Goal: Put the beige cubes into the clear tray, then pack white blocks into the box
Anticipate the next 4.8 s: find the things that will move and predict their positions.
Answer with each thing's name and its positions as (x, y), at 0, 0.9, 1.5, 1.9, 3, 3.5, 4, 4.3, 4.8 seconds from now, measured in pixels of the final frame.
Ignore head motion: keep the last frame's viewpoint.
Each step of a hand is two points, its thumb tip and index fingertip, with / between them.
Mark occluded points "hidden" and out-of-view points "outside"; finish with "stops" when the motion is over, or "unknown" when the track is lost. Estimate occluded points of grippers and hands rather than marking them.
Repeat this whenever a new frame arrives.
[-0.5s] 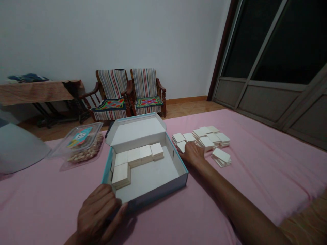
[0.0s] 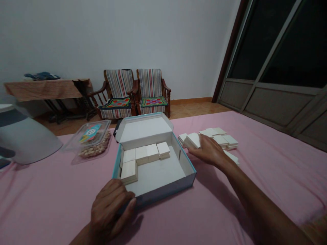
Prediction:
stack of white square blocks: (193, 141) (155, 167) (150, 168) (141, 168) stops
left hand: (132, 200)/(136, 201) (130, 201)/(134, 201) (131, 201)/(133, 203) (130, 201)/(133, 204) (130, 201)/(133, 203) (130, 199)/(130, 207) (130, 199)/(131, 205) (131, 196)/(128, 205) (130, 197)/(126, 207)
right hand: (189, 147)/(197, 146) (159, 181)/(164, 169) (164, 181)/(164, 175) (155, 180)/(154, 178) unknown

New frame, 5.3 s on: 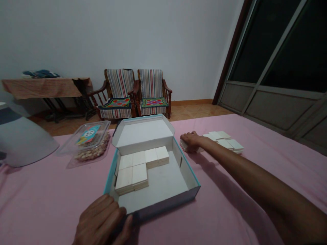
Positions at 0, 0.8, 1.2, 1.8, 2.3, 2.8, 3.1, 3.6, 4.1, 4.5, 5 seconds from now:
stack of white square blocks: (184, 144) (178, 135) (159, 178) (159, 176) (155, 173) stops
left hand: (128, 214)/(126, 225) (128, 214)/(125, 227) (128, 216)/(124, 230) (128, 216)/(124, 231) (128, 216)/(125, 232) (129, 215)/(125, 230) stops
right hand: (190, 152)/(183, 141) (181, 145)/(176, 132) (166, 187)/(157, 169) (163, 180)/(161, 169) (171, 189)/(167, 199) (169, 172)/(167, 172) (164, 179)/(162, 178) (197, 141)/(194, 141) (196, 143)/(204, 138) (193, 142)/(202, 139) (191, 145)/(200, 139)

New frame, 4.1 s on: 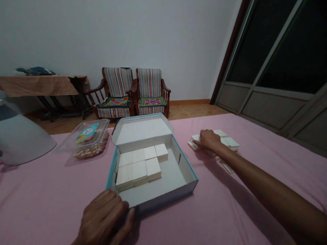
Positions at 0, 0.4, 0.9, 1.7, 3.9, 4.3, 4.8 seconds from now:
stack of white square blocks: (196, 142) (195, 142) (194, 142) (192, 142) hidden (166, 169) (163, 165)
blue cardboard box with white interior: (150, 172) (150, 172) (150, 172) (150, 172) (145, 181) stops
left hand: (131, 207)/(128, 219) (131, 206)/(128, 219) (130, 206)/(128, 220) (130, 208)/(128, 219) (133, 219)/(134, 230) stops

